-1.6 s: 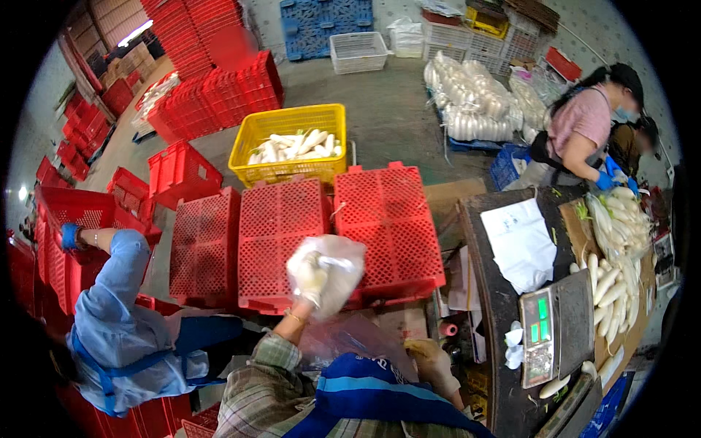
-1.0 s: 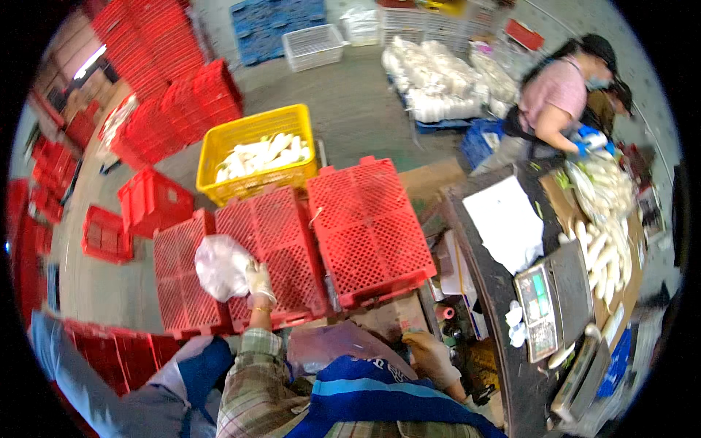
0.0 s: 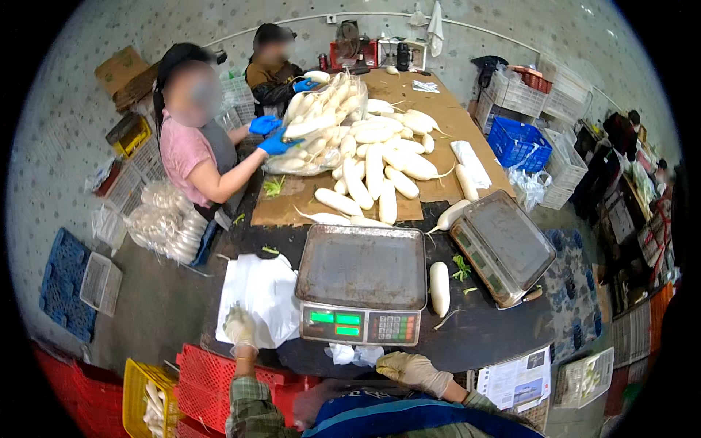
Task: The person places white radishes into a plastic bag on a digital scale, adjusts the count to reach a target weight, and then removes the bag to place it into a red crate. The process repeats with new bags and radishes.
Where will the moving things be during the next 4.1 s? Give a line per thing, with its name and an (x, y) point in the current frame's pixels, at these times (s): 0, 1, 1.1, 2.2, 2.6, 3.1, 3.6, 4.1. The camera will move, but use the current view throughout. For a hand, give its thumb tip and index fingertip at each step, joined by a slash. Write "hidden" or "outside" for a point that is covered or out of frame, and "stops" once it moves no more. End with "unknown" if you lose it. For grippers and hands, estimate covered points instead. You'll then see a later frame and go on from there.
translucent plastic bag: (262, 298) (297, 304) (299, 303) (342, 282) (323, 278) (351, 273) (318, 259) (346, 278)
left hand: (248, 313)/(237, 307) (263, 302)/(265, 291) (268, 302)/(268, 290) (306, 287)/(308, 291) (328, 278)/(329, 281) (285, 295)/(269, 270) (236, 285)/(228, 253) (312, 292)/(306, 275)
right hand: (379, 372)/(377, 364) (312, 296)/(307, 291) (312, 295)/(307, 289) (394, 236)/(390, 232) (335, 289)/(332, 289) (412, 233)/(409, 231) (390, 238)/(386, 238) (370, 248)/(372, 236)

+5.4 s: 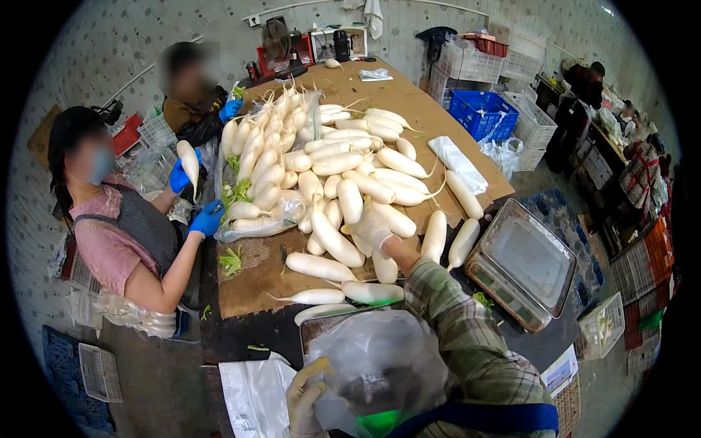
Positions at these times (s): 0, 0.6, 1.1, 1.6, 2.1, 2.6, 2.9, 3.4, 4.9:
translucent plastic bag: (375, 370) (384, 383) (393, 362) (392, 364) (394, 365) (389, 351) (385, 355) (378, 368) (385, 358)
white radish: (353, 208) (385, 371) (396, 363) stops
white radish: (434, 238) (434, 238) (434, 238) (457, 237) (387, 380) stops
white radish: (383, 263) (383, 263) (383, 263) (383, 263) (383, 263) (388, 249) (392, 245) (409, 356) (378, 362)
left hand: (322, 386)/(322, 360) (326, 382)/(326, 351) (327, 380)/(325, 346) (323, 394)/(319, 361) (335, 391)/(332, 355) (352, 374)/(348, 342) (334, 383)/(332, 354) (310, 390)/(308, 361) (300, 397)/(291, 369)
right hand: (351, 226)/(366, 210) (395, 398)/(376, 341) (423, 271)/(413, 259) (477, 225)/(477, 217) (415, 371)/(408, 347) (388, 264)/(403, 231) (393, 245)/(394, 242) (472, 366)/(436, 329) (448, 239)/(456, 207)

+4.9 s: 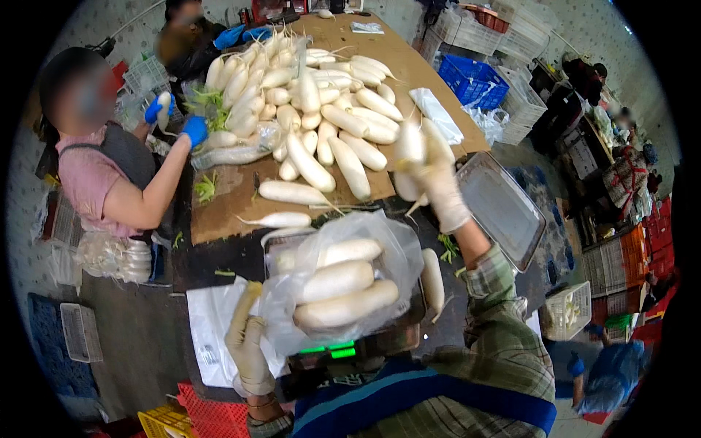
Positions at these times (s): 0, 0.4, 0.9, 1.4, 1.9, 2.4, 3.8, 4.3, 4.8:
translucent plastic bag: (342, 280) (344, 282) (344, 282) (344, 282) (339, 281) (344, 298) (346, 318) (347, 309) (346, 306)
white radish: (346, 306) (346, 306) (346, 306) (346, 306) (346, 306) (368, 318) hidden hidden hidden
white radish: (334, 281) (334, 281) (334, 281) (334, 281) (334, 281) (336, 299) hidden hidden hidden
white radish with long root: (411, 151) (479, 280) (451, 306) (449, 275) (455, 293) stops
left hand: (257, 318)/(250, 288) (245, 359)/(225, 327) (303, 324)/(259, 298) (261, 335)/(246, 310) (269, 309)/(267, 309) (211, 268)/(224, 257) (313, 306)/(338, 306) (337, 329)/(333, 324) (241, 282)/(276, 261)
right hand: (405, 165)/(415, 139) (504, 246)/(470, 237) (457, 288)/(449, 257) (441, 278)/(456, 259) (407, 246)/(410, 239) (467, 213)/(442, 197) (350, 323)/(340, 312) (378, 302)/(371, 288) (385, 325)/(362, 319)

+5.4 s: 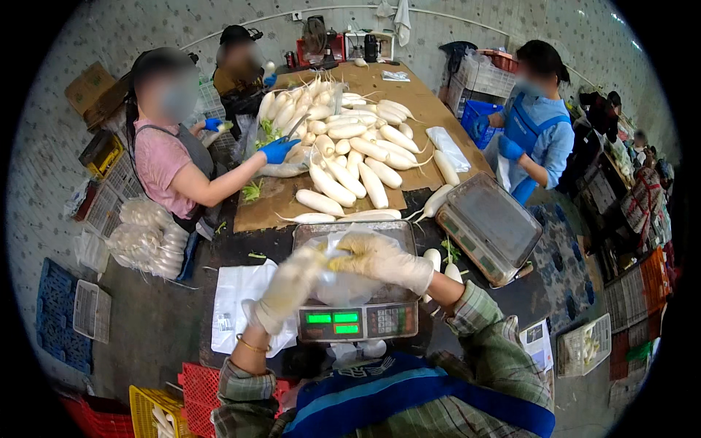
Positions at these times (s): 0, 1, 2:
translucent plastic bag: (348, 272) (363, 259) outside
left hand: (310, 254)/(320, 261) (332, 263)/(320, 236) outside
right hand: (338, 269)/(329, 255) (368, 285)/(357, 269) outside

